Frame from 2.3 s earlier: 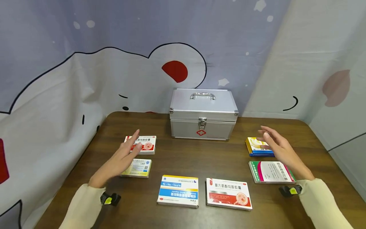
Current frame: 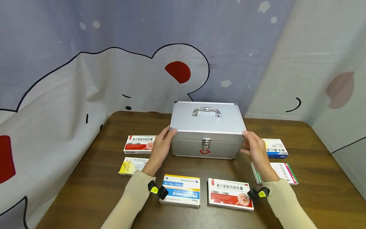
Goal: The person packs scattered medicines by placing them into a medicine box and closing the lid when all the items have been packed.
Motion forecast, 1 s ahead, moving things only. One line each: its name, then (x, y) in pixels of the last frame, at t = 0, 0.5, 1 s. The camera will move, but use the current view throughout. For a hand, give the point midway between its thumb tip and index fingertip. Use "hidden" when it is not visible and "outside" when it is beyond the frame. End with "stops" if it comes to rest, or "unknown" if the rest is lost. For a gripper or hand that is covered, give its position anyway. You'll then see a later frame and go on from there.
silver metal medicine case: (206, 134) (208, 144) (209, 146)
left hand: (173, 126) (173, 135) (174, 137)
right hand: (241, 133) (245, 143) (250, 143)

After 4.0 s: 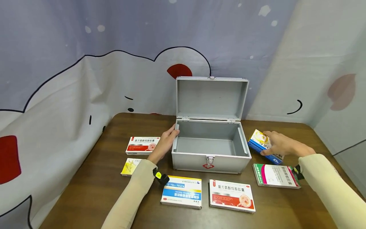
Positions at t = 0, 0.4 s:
blue and yellow vitamin D box: (266, 147) (261, 130)
right hand: (260, 141) (254, 127)

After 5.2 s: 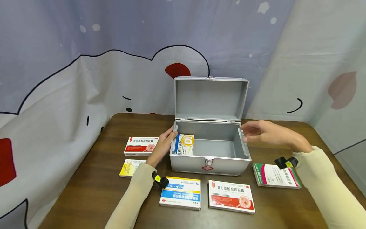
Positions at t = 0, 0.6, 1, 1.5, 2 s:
white, green and pink medicine box: (276, 176) (277, 177) (277, 176) (276, 154) (243, 141)
right hand: (240, 136) (268, 177) (267, 174) (268, 149) (239, 138)

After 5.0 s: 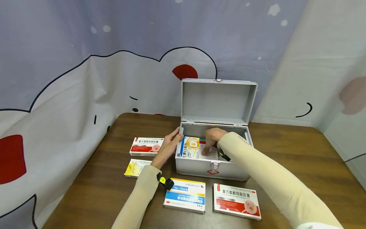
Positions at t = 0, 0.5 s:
right hand: (205, 146) (212, 139)

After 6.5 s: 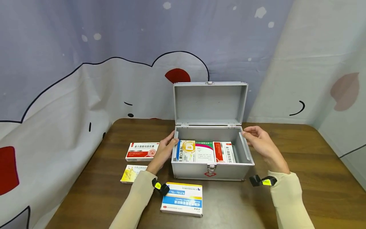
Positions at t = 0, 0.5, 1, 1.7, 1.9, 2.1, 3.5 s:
red and white medicine box: (143, 151) (143, 151) (143, 151) (144, 150) (145, 147) (149, 145) (179, 138)
left hand: (176, 134) (172, 136) (150, 148) (148, 148) (149, 143) (151, 141) (185, 134)
right hand: (241, 130) (238, 133) stops

